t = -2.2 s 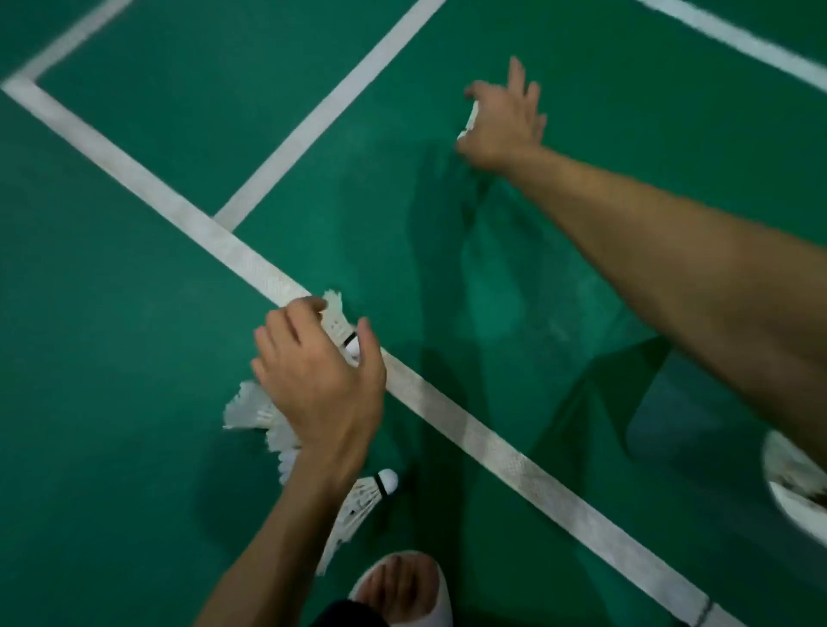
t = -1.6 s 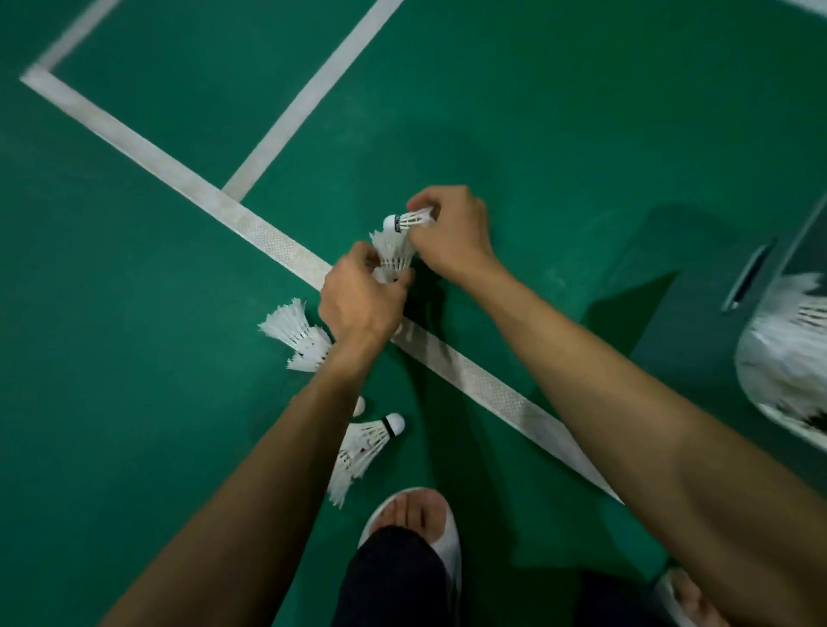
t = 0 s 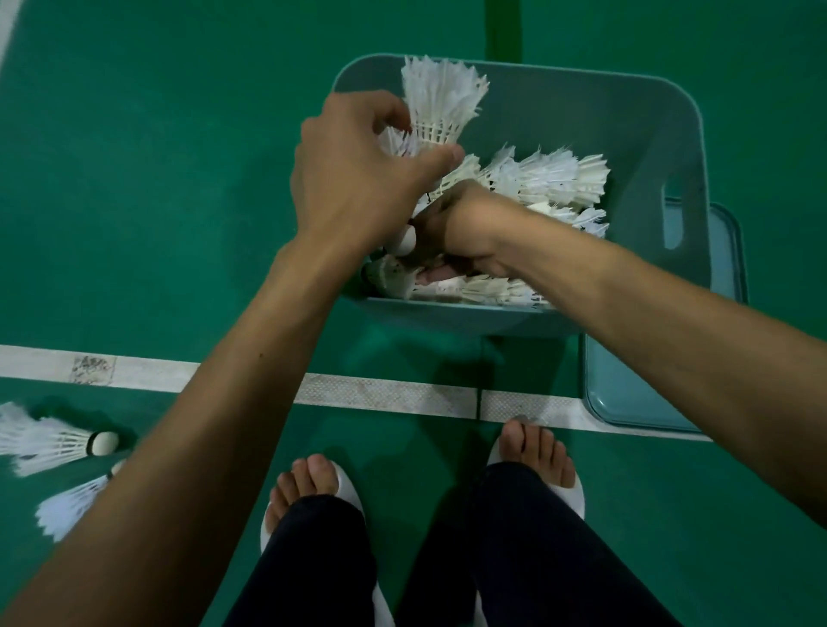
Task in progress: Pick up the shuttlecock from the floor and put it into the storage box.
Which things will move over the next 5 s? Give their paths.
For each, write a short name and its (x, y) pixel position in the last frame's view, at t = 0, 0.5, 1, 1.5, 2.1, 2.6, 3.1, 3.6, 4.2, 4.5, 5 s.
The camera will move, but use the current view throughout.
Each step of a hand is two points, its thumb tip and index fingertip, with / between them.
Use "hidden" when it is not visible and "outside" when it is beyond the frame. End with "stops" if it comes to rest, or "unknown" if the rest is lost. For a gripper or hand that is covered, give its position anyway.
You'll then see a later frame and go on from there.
white feather shuttlecock: (439, 106) (468, 185) (414, 270) (404, 263) (423, 278) hidden hidden hidden hidden hidden hidden
white feather shuttlecock: (399, 175) (415, 186) (394, 186) (400, 187) (424, 221) (436, 235) (452, 234) (464, 261) (429, 268) (423, 273) (442, 267)
left hand: (471, 132)/(424, 124) (485, 231)/(452, 180) (426, 189)/(404, 146) (434, 196)/(408, 156) (443, 236)/(438, 201) (460, 252)/(444, 181) (481, 267)/(461, 173) (374, 219)/(386, 219) (384, 217)/(381, 208) (408, 231)/(398, 205) (413, 236)/(413, 252)
right hand: (405, 261)/(411, 248) (448, 177)/(474, 185) (431, 255)/(440, 260) (432, 257)/(423, 261) (429, 278)/(435, 271) (467, 214)/(463, 195) (456, 221)/(461, 211) (476, 263)/(484, 273) (441, 277)/(446, 273) (459, 275)/(466, 278) (467, 275)/(464, 278)

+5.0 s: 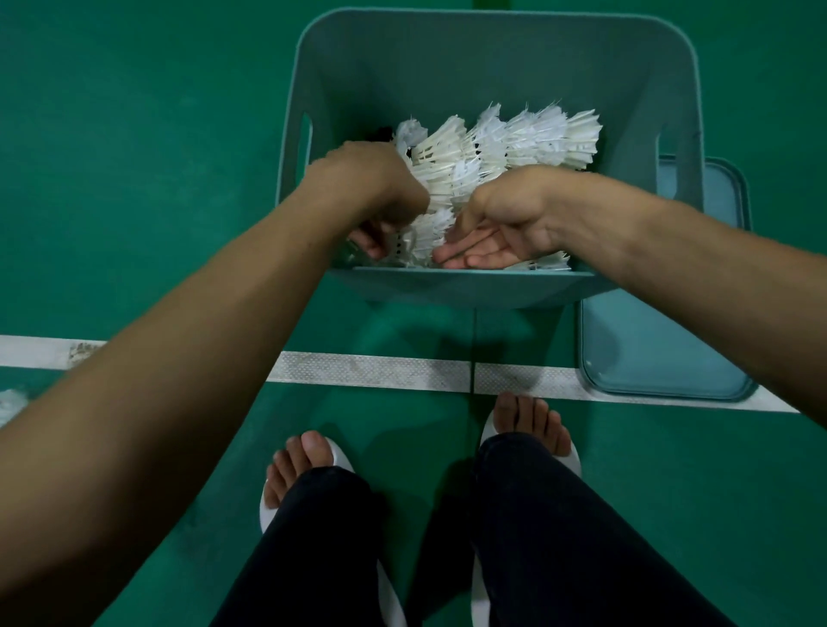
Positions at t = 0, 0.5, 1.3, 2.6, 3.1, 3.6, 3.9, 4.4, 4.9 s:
bluish-white shuttlecock: (58, 492) (58, 492) (58, 492) (58, 492) (85, 445) (78, 328) (265, 122) (413, 132) (474, 160)
white feather shuttlecock: (137, 525) (137, 525) (137, 525) (137, 525) (146, 485) (157, 394) (309, 264) (395, 215) (395, 225)
white feather shuttlecock: hidden hidden hidden hidden (167, 412) (84, 241) (477, 108) (447, 237) (449, 240)
left hand: (389, 206)/(390, 223) (363, 240)/(359, 210) (354, 241)/(356, 197) (52, 523)/(26, 508) (100, 466)/(102, 479) (94, 336)/(103, 351) (255, 148)/(259, 173) (398, 142)/(391, 148) (439, 159)/(432, 171)
right hand: (449, 246)/(445, 248) (453, 242)/(448, 240) (420, 225)/(453, 243) (139, 517)/(91, 494) (196, 408)/(182, 391) (78, 231)/(123, 220) (510, 97)/(534, 130) (480, 236)/(481, 244) (569, 115)/(555, 109)

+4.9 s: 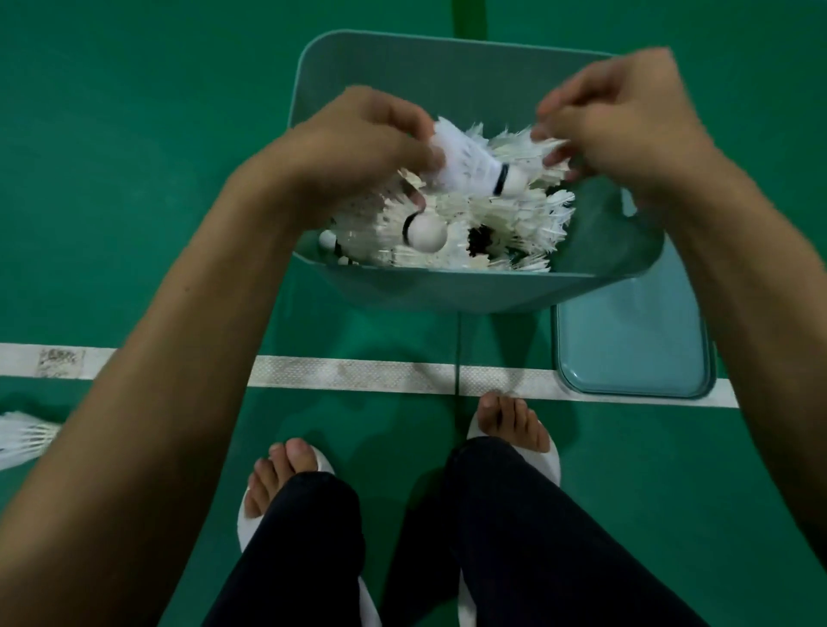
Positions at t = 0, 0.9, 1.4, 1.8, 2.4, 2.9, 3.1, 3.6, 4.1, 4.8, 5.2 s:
bluish-white shuttlecock: (472, 165) (476, 245) (482, 254) stops
white feather shuttlecock: (394, 226) (423, 207) (433, 194) (501, 152) (530, 253) (509, 252) (509, 253) hidden hidden hidden hidden
white feather shuttlecock: outside outside outside outside outside outside outside outside outside (53, 120) (573, 169)
white feather shuttlecock: (26, 438) (26, 438) (26, 438) (26, 438) (26, 438) (26, 438) (26, 438) (26, 438) (26, 438) (28, 202) (478, 154)
left hand: (434, 168)/(429, 177) (467, 171)/(441, 154) (464, 161)/(452, 146) (507, 117)/(481, 90) (446, 247)/(468, 224) (437, 241)/(459, 222) (451, 234)/(458, 213) (124, 320)/(133, 313) outside (110, 160)/(82, 143) (534, 176)/(503, 125)
right hand: (549, 134)/(537, 128) (489, 233)/(494, 229) (493, 208)/(507, 225) (520, 160)/(507, 172) (544, 228)/(538, 207) (502, 253)/(514, 234) (514, 218)/(529, 225) (144, 224)/(184, 245) (39, 378)/outside (60, 144)/(98, 139) (606, 160)/(609, 156)

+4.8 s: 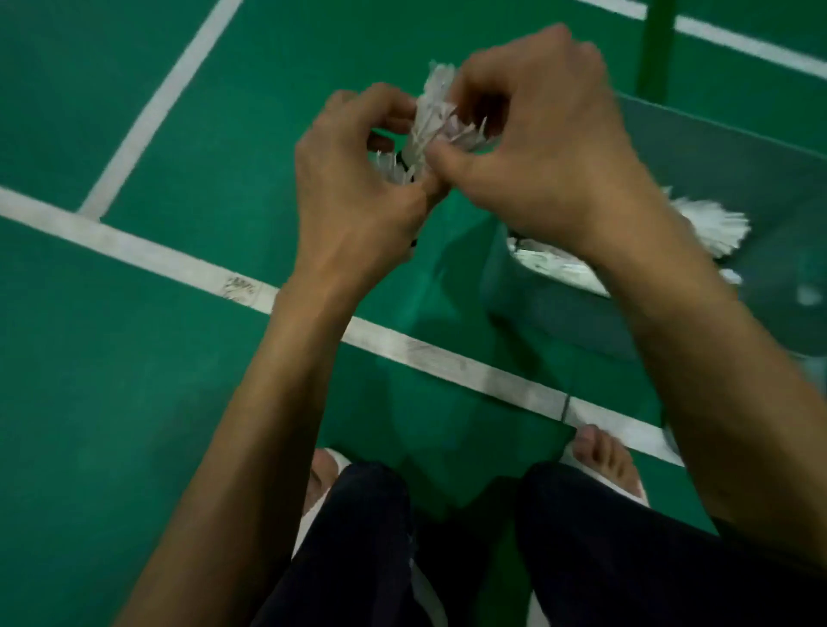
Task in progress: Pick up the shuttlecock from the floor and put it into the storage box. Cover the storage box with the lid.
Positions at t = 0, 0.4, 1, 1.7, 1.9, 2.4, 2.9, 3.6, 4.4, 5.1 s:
white feather shuttlecock: (441, 116) (797, 244) (680, 297) (710, 313) (710, 313) hidden hidden hidden hidden hidden
white feather shuttlecock: (393, 168) (697, 210) (618, 232) (737, 264) (785, 280) (739, 305) (702, 305) hidden hidden hidden
teal plastic lid: (747, 379) (747, 379) (747, 379) (747, 379) (747, 379) (747, 379) (747, 379) (747, 379) outside (687, 215)
left hand: (453, 151)/(426, 133) (746, 242)/(725, 192) (648, 252)/(637, 220) (795, 248)/(750, 229) (735, 270)/(736, 266) (679, 313)/(695, 292) (665, 319)/(695, 273) outside (795, 486)/outside (547, 199)/(561, 153)
right hand: (440, 134)/(448, 134) (817, 243)/(824, 241) (689, 304)/(693, 298) (758, 275)/(770, 272) (824, 270)/outside (776, 293)/(776, 280) (722, 302)/(725, 303) outside outside outside

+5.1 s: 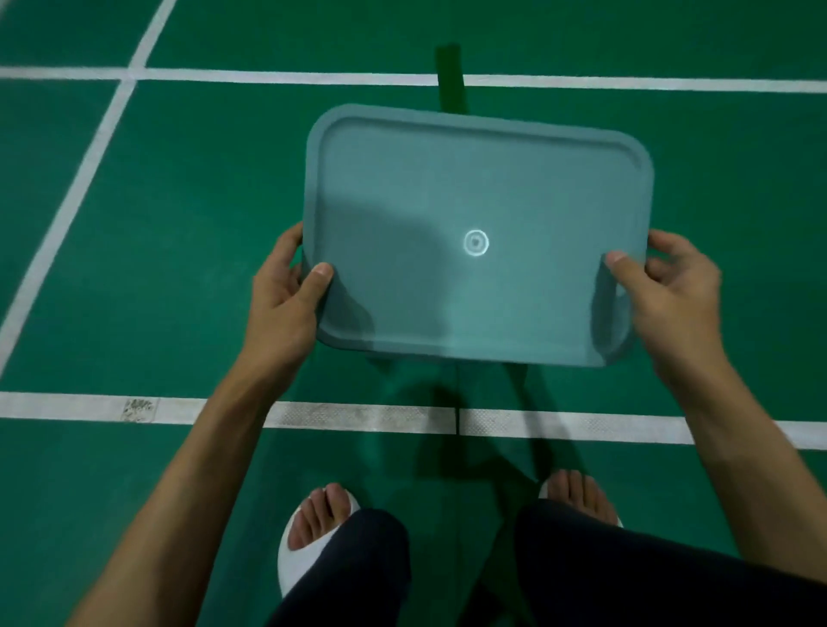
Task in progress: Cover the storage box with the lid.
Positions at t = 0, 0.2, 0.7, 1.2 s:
teal plastic lid: (476, 238) (469, 230) (456, 244) (458, 242)
left hand: (326, 269)/(328, 231) (324, 258)/(321, 234) (326, 255)/(336, 235) (374, 210)/(350, 157)
right hand: (611, 253)/(627, 237) (600, 237)/(605, 232) (585, 227)/(587, 231) (551, 196)/(562, 158)

